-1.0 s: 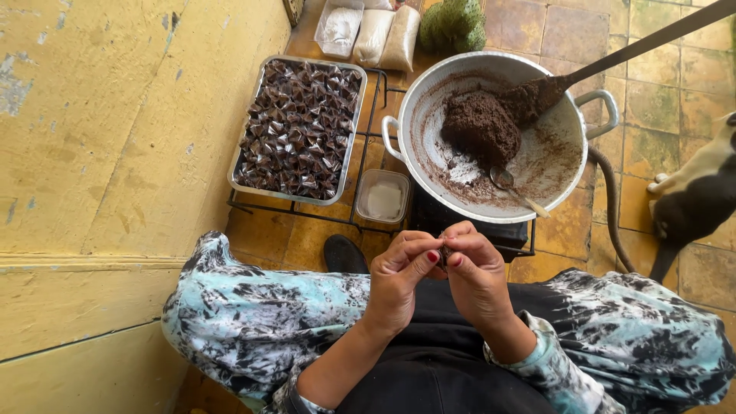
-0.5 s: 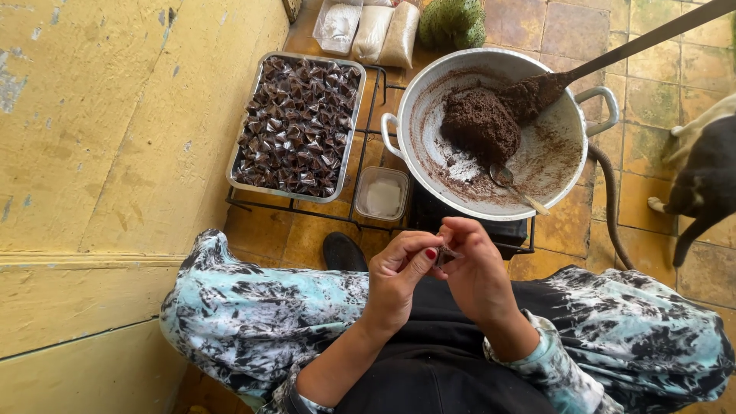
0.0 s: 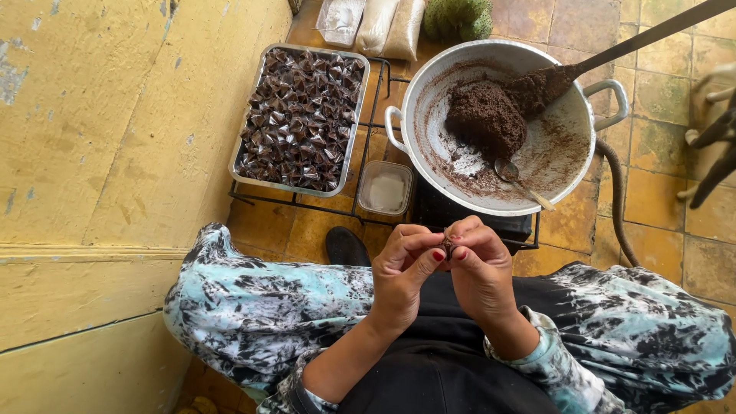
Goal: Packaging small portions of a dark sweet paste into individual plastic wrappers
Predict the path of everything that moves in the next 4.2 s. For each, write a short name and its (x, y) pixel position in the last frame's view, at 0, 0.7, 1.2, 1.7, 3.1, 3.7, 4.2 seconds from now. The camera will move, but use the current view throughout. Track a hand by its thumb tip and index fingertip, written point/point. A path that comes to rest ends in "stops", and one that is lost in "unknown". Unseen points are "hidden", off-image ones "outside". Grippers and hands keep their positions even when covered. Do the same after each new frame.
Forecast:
right hand: (456, 244)/(455, 242) (458, 247)/(455, 238) (454, 249)/(450, 241) (457, 246)/(453, 239) (455, 246)/(452, 238) (452, 245)/(449, 240) (440, 241)/(437, 237)

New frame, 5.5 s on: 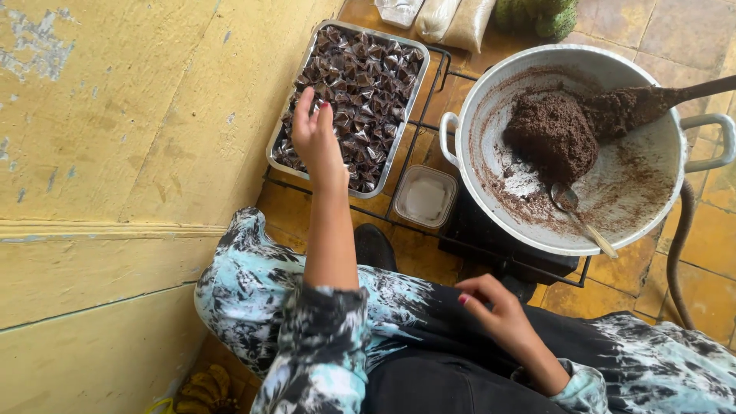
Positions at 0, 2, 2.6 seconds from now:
left hand: (327, 108)/(308, 89) (274, 243)/(295, 241) (329, 229)/(323, 232)

